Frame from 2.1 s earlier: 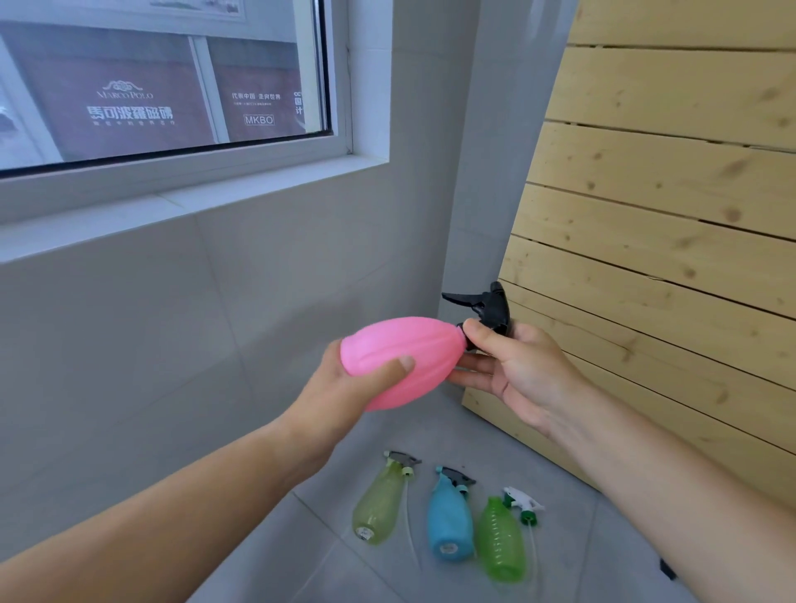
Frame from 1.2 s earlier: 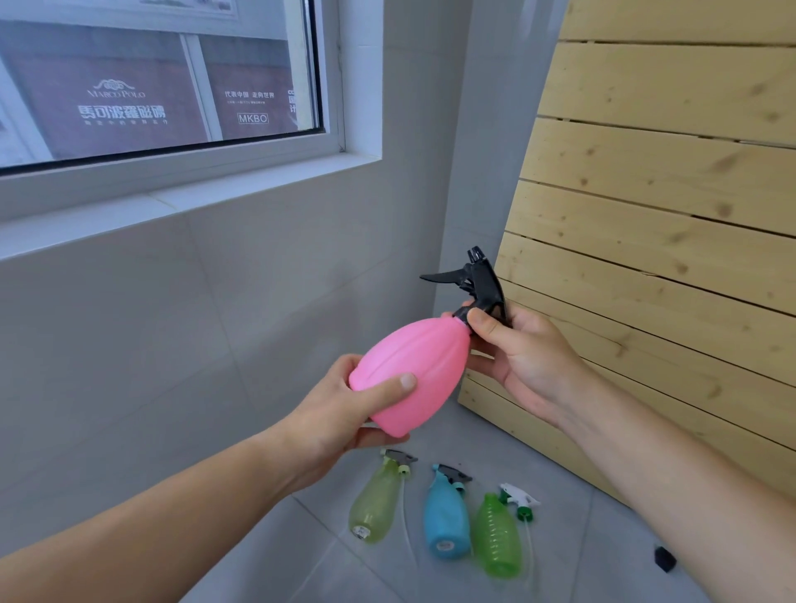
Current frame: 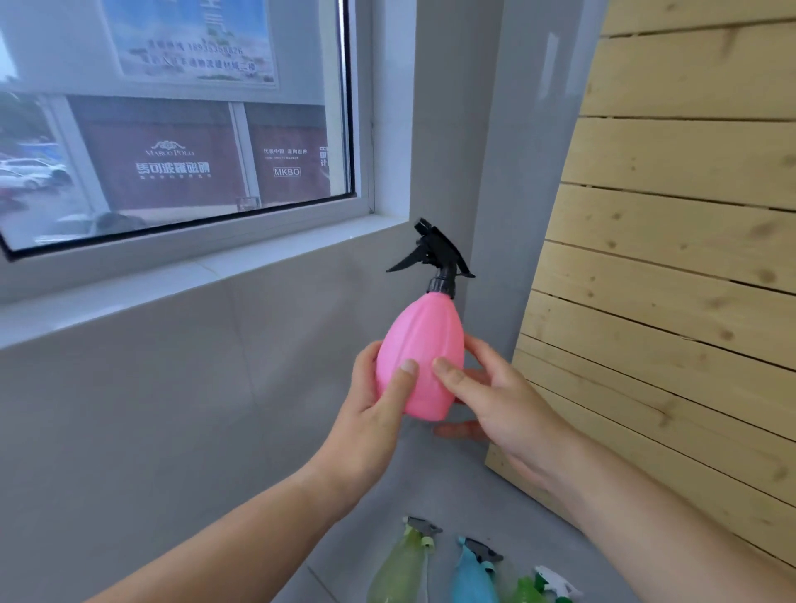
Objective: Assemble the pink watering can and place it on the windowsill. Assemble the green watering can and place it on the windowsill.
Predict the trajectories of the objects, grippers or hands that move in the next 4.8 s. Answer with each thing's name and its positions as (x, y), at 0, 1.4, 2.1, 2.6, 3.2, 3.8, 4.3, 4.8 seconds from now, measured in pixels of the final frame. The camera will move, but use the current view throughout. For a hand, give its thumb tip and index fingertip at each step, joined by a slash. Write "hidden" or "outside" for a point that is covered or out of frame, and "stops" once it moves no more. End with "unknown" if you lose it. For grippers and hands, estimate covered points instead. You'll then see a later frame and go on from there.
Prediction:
pink bottle: (422, 356) (329, 196) stops
black spray head: (438, 254) (307, 124) (320, 132) stops
green ribbed bottle: (527, 592) (527, 592) (527, 592) (527, 592) outside outside (559, 592) (490, 546)
white and green spray head: (556, 584) (556, 584) (556, 584) (556, 584) (555, 576) (558, 580) (562, 492) (573, 344)
left hand: (415, 363)/(405, 341) (333, 206)/(308, 183) (399, 265)/(375, 261) (534, 527)/(504, 514) outside/(530, 586) outside (579, 595)/(559, 595) (516, 558)/(490, 506)
right hand: (431, 360)/(437, 329) (340, 195)/(345, 179) (442, 292)/(444, 287) (561, 531)/(564, 532) (550, 583)/(567, 579) (554, 591)/(566, 594) (559, 497)/(561, 500) (574, 349)/(566, 342)

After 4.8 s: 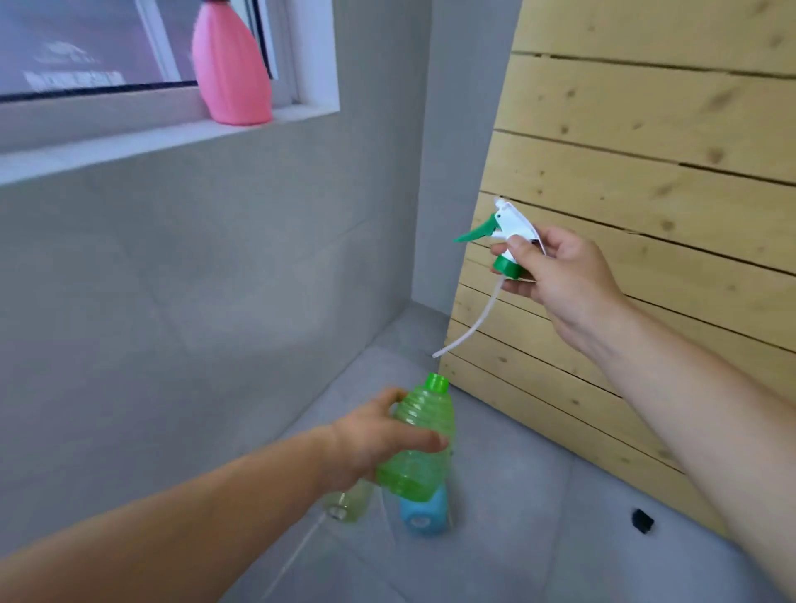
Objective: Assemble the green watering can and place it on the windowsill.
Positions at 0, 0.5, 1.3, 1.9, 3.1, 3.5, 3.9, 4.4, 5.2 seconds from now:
green ribbed bottle: (418, 441) (359, 439) (351, 432) (371, 425) (376, 416) (373, 413) (381, 411) (380, 403) (323, 312)
white and green spray head: (511, 230) (441, 230) (403, 290) (420, 279) (413, 276) (409, 275) (416, 273) (415, 271) (310, 180)
left hand: (448, 450)/(428, 407) (396, 447)/(382, 391) (378, 425)/(393, 384) (394, 418)/(415, 374) (406, 410)/(415, 367) (409, 407)/(414, 361) (418, 406)/(418, 362) (416, 401)/(409, 368) (324, 279)/(336, 268)
right hand: (513, 239)/(506, 233) (449, 244)/(440, 237) (409, 310)/(396, 307) (396, 315)/(403, 312) (405, 317)/(399, 300) (406, 321)/(399, 303) (408, 314)/(403, 296) (412, 314)/(408, 304) (374, 304)/(360, 281)

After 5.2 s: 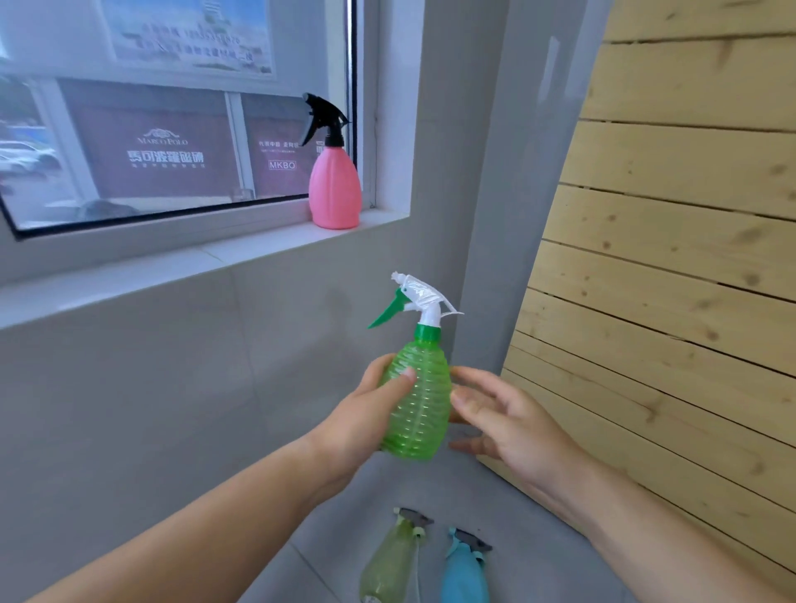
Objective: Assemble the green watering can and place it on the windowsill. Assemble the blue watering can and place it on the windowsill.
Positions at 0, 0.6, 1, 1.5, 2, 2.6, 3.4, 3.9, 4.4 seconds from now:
green ribbed bottle: (417, 400) (285, 199) (261, 202) (260, 200) (265, 200) stops
white and green spray head: (420, 300) (262, 85) (238, 107) (233, 112) (240, 113) (244, 119) stops
left hand: (414, 370)/(420, 359) (273, 193)/(265, 187) (251, 189)/(250, 191) (240, 193)/(250, 190) (248, 189)/(244, 187) (340, 278)/(332, 279) (471, 547)/(446, 535) (482, 578)/(450, 571) (485, 573)/(459, 579)
right hand: (453, 395)/(440, 373) (291, 206)/(295, 156) (260, 201)/(272, 175) (260, 202)/(271, 176) (264, 208)/(281, 176) (402, 329)/(405, 330) (480, 530)/(486, 532) (464, 535)/(482, 539) (466, 533)/(474, 534)

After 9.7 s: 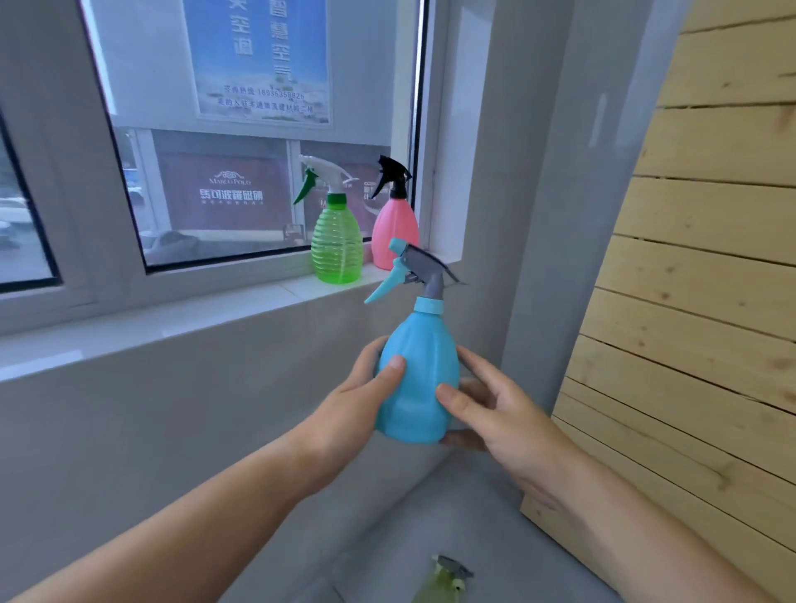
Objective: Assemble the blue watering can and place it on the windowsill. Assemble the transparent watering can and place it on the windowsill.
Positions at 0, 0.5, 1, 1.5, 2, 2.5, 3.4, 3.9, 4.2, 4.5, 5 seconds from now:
blue bottle: (418, 378) (281, 257) (271, 259) (278, 258) (267, 253) stops
grey and blue spray head: (420, 269) (256, 157) (249, 168) (256, 170) (250, 173) stops
transparent yellowish bottle: (438, 588) (438, 588) (438, 588) (438, 588) (438, 588) (438, 588) outside (438, 598) (435, 553) (417, 529) (441, 532)
grey and pale green spray head: (453, 569) (453, 569) (453, 569) (453, 569) (453, 569) (453, 569) (445, 559) (474, 522) (525, 431) (594, 371) (588, 390)
left hand: (403, 354)/(409, 337) (251, 237)/(244, 237) (244, 240)/(240, 231) (254, 243)/(230, 229) (284, 272)/(255, 266) (417, 511)/(398, 513) outside outside/(429, 591) (444, 580)/(424, 545) (421, 557)/(404, 507) (445, 572)/(430, 512)
right hand: (439, 390)/(440, 346) (265, 251)/(285, 215) (259, 260)/(280, 219) (276, 263)/(301, 216) (359, 323)/(367, 307) (469, 500)/(471, 503) (444, 559)/(460, 570) (471, 519)/(473, 528) (524, 434)/(524, 437) (590, 375)/(584, 382) (583, 397)/(575, 401)

